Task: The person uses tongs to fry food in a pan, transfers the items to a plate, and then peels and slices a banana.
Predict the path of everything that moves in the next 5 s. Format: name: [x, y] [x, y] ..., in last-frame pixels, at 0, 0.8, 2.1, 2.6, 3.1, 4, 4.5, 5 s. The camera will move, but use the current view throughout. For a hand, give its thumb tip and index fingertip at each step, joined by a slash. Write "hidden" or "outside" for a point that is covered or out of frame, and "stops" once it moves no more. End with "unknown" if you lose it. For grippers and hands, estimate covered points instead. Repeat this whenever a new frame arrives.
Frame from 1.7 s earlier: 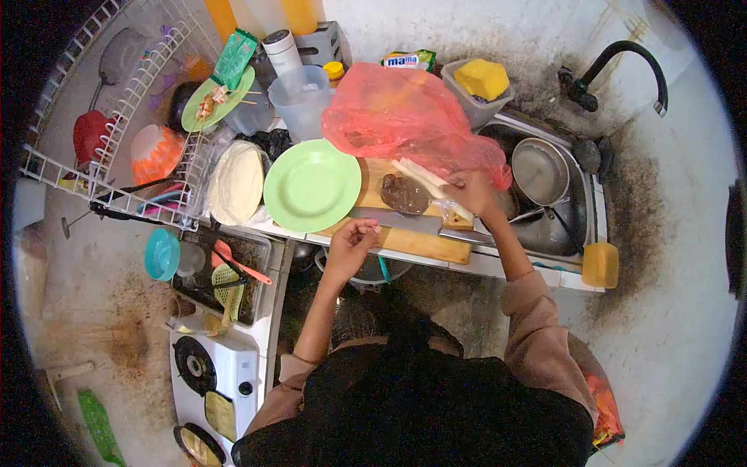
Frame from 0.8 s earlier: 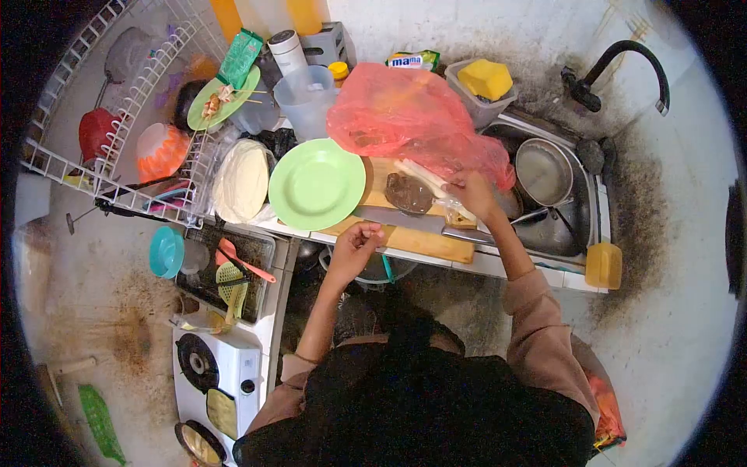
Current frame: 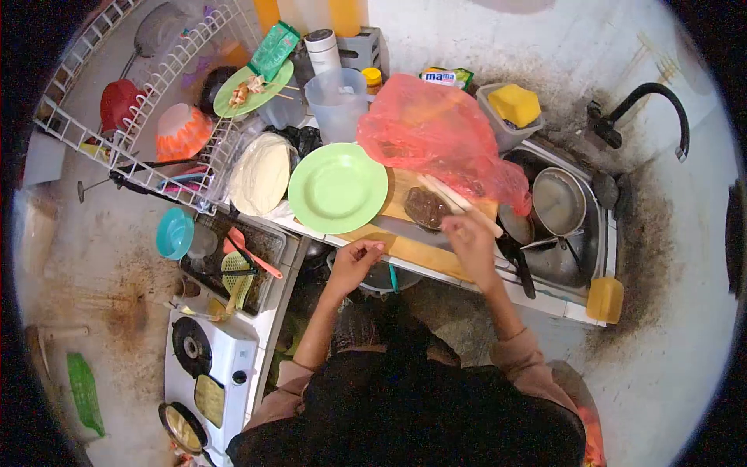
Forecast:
black-handled metal tongs: [233, 272] [233, 272] [230, 268] [249, 291] [282, 325] [268, 439] outside [179, 447]
left hand: [381, 248]/[383, 247] [303, 293]/[309, 301] [236, 324]/[247, 323] [254, 323]/[263, 318] [318, 363]/[308, 360] outside outside outside
right hand: [445, 229]/[448, 225] [328, 311]/[343, 308] [241, 258]/[248, 251] [271, 287]/[278, 279] [314, 347]/[321, 324] [300, 445]/[298, 433] outside/[232, 462] [185, 440]/[172, 434]

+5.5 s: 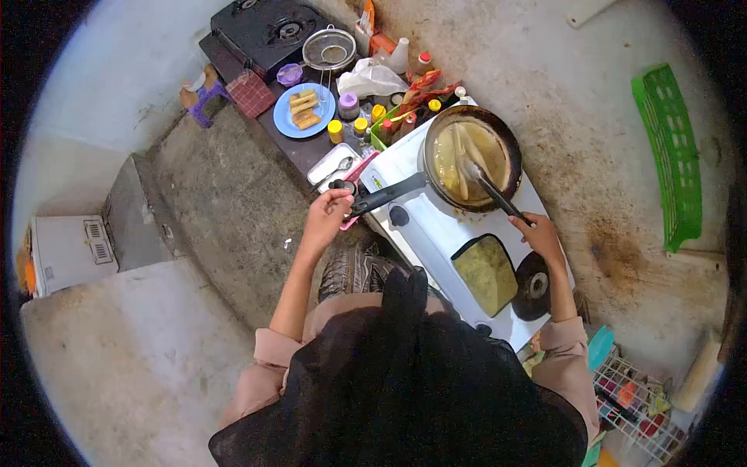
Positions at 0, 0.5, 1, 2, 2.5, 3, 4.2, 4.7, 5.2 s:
black-handled metal tongs: [495, 194] [496, 190] [511, 185] [521, 173] [529, 166] [533, 168] [525, 168] [531, 168] [512, 173]
fried spring roll: [473, 153] [471, 149] [488, 124] [504, 113] [514, 105] [517, 105] [513, 103] [521, 101] [497, 108]
left hand: [350, 200]/[350, 194] [351, 191]/[352, 186] [354, 181]/[353, 179] [345, 256]/[340, 261] [347, 257]/[340, 260] [350, 258]/[341, 260] [349, 255]/[342, 259] stops
right hand: [511, 220]/[519, 222] [519, 215]/[516, 222] [518, 218]/[525, 214] [518, 209]/[527, 207] [527, 203]/[535, 200] [531, 204]/[541, 201] [519, 208]/[526, 204] [523, 209]/[532, 206] [514, 211]/[525, 206]

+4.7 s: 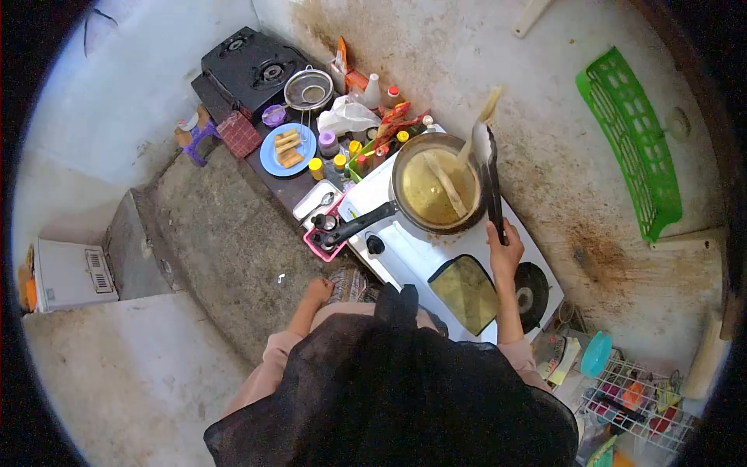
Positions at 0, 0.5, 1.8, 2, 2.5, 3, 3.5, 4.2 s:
black-handled metal tongs: [493, 184] [475, 192] [474, 197] [483, 192] [477, 197] [479, 198] [480, 197] [473, 196]
fried spring roll: [482, 121] [460, 131] [456, 139] [470, 134] [462, 148] stops
left hand: [332, 282]/[325, 285] [333, 283]/[324, 284] [319, 223]/[327, 228] [325, 213]/[334, 217] [338, 217]/[342, 221] [340, 216]/[344, 222] [323, 229]/[328, 237] [309, 292]/[301, 292]
right hand: [488, 225]/[499, 221] [479, 228]/[492, 222] [482, 236]/[495, 229] [486, 235]/[497, 231] [482, 237]/[493, 233] [484, 238]/[494, 235] [483, 235]/[494, 233] [473, 234]/[481, 230]

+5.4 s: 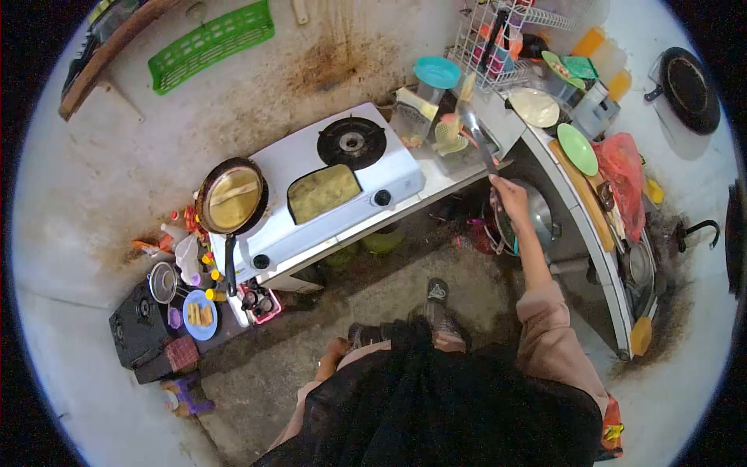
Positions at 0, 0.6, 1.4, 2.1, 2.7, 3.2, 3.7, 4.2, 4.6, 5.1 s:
black-handled metal tongs: [481, 142] [492, 130] [474, 126] [475, 124] [470, 118] [477, 121] [494, 122] [492, 130] [475, 139] [480, 138]
fried spring roll: [465, 98] [459, 113] [442, 127] [444, 128] [443, 130] stops
left hand: [351, 340]/[345, 342] [416, 325]/[406, 332] [444, 320]/[436, 329] [439, 328]/[435, 334] [443, 324]/[439, 332] [442, 324]/[439, 330] [436, 324]/[432, 332] [430, 323]/[426, 331] stops
right hand: [493, 178]/[490, 183] [505, 143]/[510, 133] [491, 134]/[489, 120] [497, 132]/[493, 116] [492, 119]/[486, 107] [498, 127]/[493, 112] [504, 135]/[514, 130] [510, 144]/[513, 132] [498, 146]/[497, 134] [504, 147]/[502, 135]

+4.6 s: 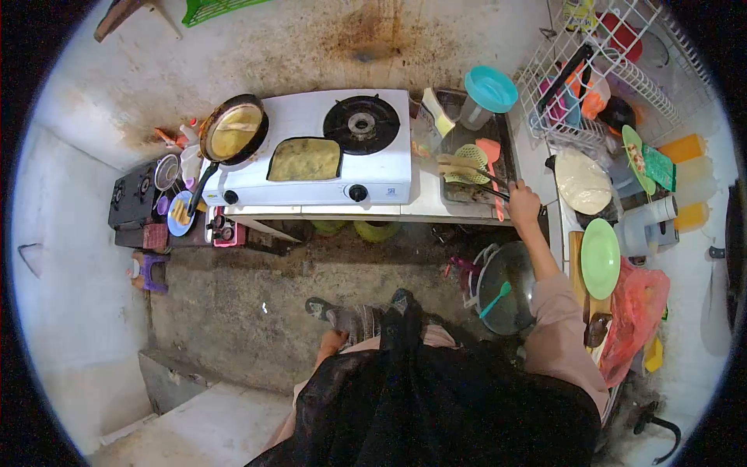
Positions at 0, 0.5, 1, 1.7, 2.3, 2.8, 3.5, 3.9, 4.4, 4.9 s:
black-handled metal tongs: [484, 181] [491, 183] [491, 181] [243, 248] [143, 271] [147, 221] [162, 209] [158, 209] [149, 242] [149, 233]
fried spring roll: [459, 170] [463, 172] [455, 170] [261, 241] [169, 268] [170, 226] [185, 217] stops
left hand: [347, 330]/[340, 338] [347, 331]/[341, 335] [346, 335]/[336, 338] [281, 351]/[283, 356] [257, 372]/[261, 373] [194, 339]/[200, 346] [175, 321]/[179, 325] [170, 320]/[175, 323] [163, 303]/[167, 308] [172, 262]/[175, 266]
right hand: [507, 202]/[514, 189] [514, 208]/[519, 193] [517, 199]/[520, 184] [259, 242]/[256, 236] [144, 258]/[144, 255] [150, 211]/[151, 209] [165, 202]/[166, 201] [161, 203]/[161, 201] [149, 258]/[162, 245] [143, 269]/[159, 263]

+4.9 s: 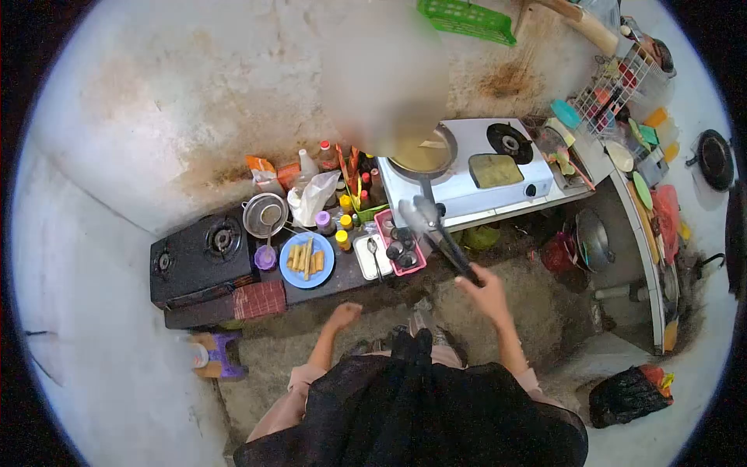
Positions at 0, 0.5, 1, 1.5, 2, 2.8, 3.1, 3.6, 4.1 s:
black-handled metal tongs: [441, 239] [465, 146] [453, 138] [457, 141] [460, 143] [472, 136] [465, 136] [468, 137] [450, 127]
fried spring roll: [430, 145] [414, 143] [412, 149] [417, 147] [412, 142] [420, 136] stops
left hand: [359, 307]/[360, 312] [430, 222]/[420, 221] [436, 211]/[423, 210] [433, 214]/[424, 216] stops
right hand: [459, 282]/[467, 270] [482, 161]/[488, 151] [471, 142]/[474, 136] [474, 140]/[484, 150] [474, 140]/[482, 152] [478, 127]/[490, 144] [468, 127]/[476, 144] [473, 128]/[480, 147] [471, 129]/[485, 141]

